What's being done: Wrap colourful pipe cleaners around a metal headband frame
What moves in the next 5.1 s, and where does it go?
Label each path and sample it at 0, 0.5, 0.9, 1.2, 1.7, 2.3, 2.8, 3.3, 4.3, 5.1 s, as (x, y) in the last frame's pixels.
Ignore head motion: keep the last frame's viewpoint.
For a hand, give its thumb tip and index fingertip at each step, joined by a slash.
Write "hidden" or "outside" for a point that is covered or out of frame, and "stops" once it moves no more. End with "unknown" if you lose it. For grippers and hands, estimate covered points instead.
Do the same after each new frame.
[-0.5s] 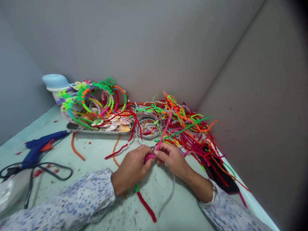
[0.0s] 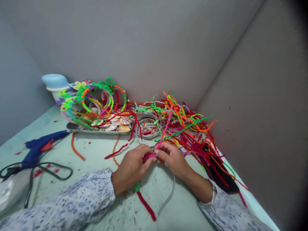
metal headband partly wrapped in red and green: (156, 157) (156, 157) (155, 156) (156, 156) (154, 152) (150, 153) (148, 154) (148, 153) (150, 150) (151, 148)
pink pipe cleaner: (163, 135) (169, 133) (166, 132) (168, 132) (177, 136) (185, 168) (155, 191) (153, 192) (150, 188) (150, 189)
left hand: (153, 158)/(154, 158) (153, 157)/(152, 161) (153, 158)/(152, 161) (153, 156)/(153, 161) (152, 152)/(152, 158) (150, 149)/(150, 155) (149, 149)/(148, 155) (148, 148)/(148, 154) (149, 147)/(148, 155) (149, 145)/(149, 152)
right hand: (155, 150)/(156, 153) (156, 151)/(155, 154) (156, 151)/(155, 155) (156, 151)/(155, 153) (157, 151)/(154, 151) (156, 157)/(150, 155) (154, 165)/(146, 164) (156, 161)/(149, 155) (153, 154)/(152, 153) (156, 148)/(154, 151)

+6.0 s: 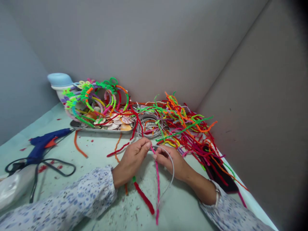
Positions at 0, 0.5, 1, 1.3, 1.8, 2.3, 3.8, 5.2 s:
metal headband partly wrapped in red and green: (154, 146) (155, 148) (156, 151) (158, 156) (157, 157) (156, 153) (153, 153) (153, 155)
pink pipe cleaner: (158, 182) (169, 173) (168, 155) (166, 151) (167, 149) (165, 144) (164, 139) (177, 166)
left hand: (151, 144)/(151, 152) (152, 145)/(151, 153) (156, 147)/(151, 156) (158, 152)/(151, 160) (158, 153)/(151, 162) (155, 149)/(151, 157) (152, 152)/(151, 156) (152, 153)/(152, 156)
right hand: (155, 155)/(159, 160) (159, 151)/(162, 155) (160, 149)/(161, 152) (161, 149)/(162, 152) (161, 151)/(158, 150) (162, 148)/(158, 145) (158, 153)/(154, 154) (159, 156)/(152, 156)

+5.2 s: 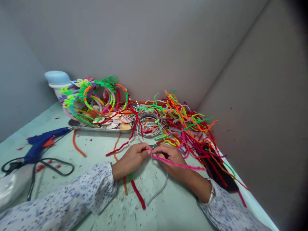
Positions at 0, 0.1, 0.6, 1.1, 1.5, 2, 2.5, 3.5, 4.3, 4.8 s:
pink pipe cleaner: (177, 164) (177, 174) (175, 183) (171, 186) (169, 187) (167, 187) (169, 184) (167, 183) (165, 174) (165, 173)
right hand: (159, 154)/(152, 155) (159, 154)/(151, 155) (158, 154)/(155, 150) (158, 154)/(157, 151) (157, 155)/(157, 153) (157, 155)/(157, 153) (158, 152)/(158, 150) (153, 154)/(153, 147) (159, 153)/(154, 153) (158, 154)/(154, 153)

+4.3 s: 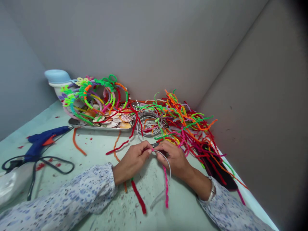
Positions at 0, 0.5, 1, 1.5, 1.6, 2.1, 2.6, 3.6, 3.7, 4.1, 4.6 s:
pink pipe cleaner: (165, 173) (165, 173) (167, 162) (168, 152) (169, 150) (170, 146) (177, 135) (176, 140) stops
left hand: (151, 151)/(153, 155) (153, 150)/(150, 156) (156, 150)/(150, 155) (151, 143)/(150, 148) (150, 144)/(150, 148) (152, 146)/(152, 151) (156, 152)/(155, 157) (154, 151)/(155, 153) (154, 151)/(154, 153) (154, 150)/(154, 154) (153, 151)/(154, 156)
right hand: (159, 153)/(154, 152) (158, 154)/(154, 152) (159, 153)/(153, 153) (162, 146)/(161, 155) (159, 147)/(157, 155) (158, 143)/(155, 154) (157, 145)/(157, 151) (157, 147)/(155, 149) (156, 148)/(154, 149) (156, 150)/(155, 151) (156, 150)/(156, 154)

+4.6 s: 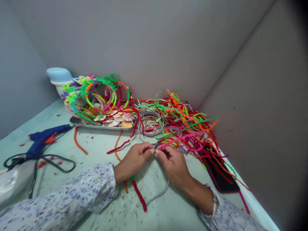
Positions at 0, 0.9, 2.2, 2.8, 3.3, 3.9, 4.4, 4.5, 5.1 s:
metal headband partly wrapped in red and green: (155, 152) (154, 151) (155, 150) (154, 152) (156, 152) (147, 140) (145, 140) (144, 139) (149, 143)
pink pipe cleaner: (179, 139) (181, 160) (182, 170) (174, 180) (171, 184) (166, 150) (164, 152) (163, 149) (165, 159)
left hand: (155, 151)/(155, 156) (154, 148)/(154, 153) (156, 146)/(149, 155) (156, 150)/(153, 156) (155, 151)/(155, 156) (146, 135)/(142, 144) (145, 134)/(143, 142) (145, 134)/(142, 141) (149, 139)/(147, 147)
right hand: (158, 150)/(158, 154) (159, 153)/(154, 153) (157, 150)/(157, 149) (156, 152)/(157, 150) (157, 152)/(157, 149) (164, 143)/(163, 140) (169, 154)/(163, 146) (171, 151)/(162, 145) (159, 153)/(160, 156)

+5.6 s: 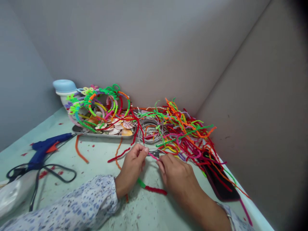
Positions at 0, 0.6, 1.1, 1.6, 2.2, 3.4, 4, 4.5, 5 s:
metal headband partly wrapped in red and green: (149, 151) (148, 152) (148, 151) (146, 150) (146, 151) (143, 148) stops
pink pipe cleaner: (165, 167) (155, 184) (162, 173) (163, 177) (161, 172) (159, 168) (160, 163) (158, 165) (159, 159)
left hand: (149, 148)/(146, 156) (148, 147)/(146, 153) (148, 147)/(145, 155) (147, 146)/(144, 154) (147, 147)/(144, 155) (145, 144)/(140, 153) stops
right hand: (161, 162)/(161, 166) (151, 167)/(153, 180) (159, 168)/(160, 174) (154, 162)/(152, 169) (165, 174)/(160, 178) (167, 182)/(165, 172) (175, 170)/(172, 174) (179, 179)/(164, 173) (187, 173)/(177, 174)

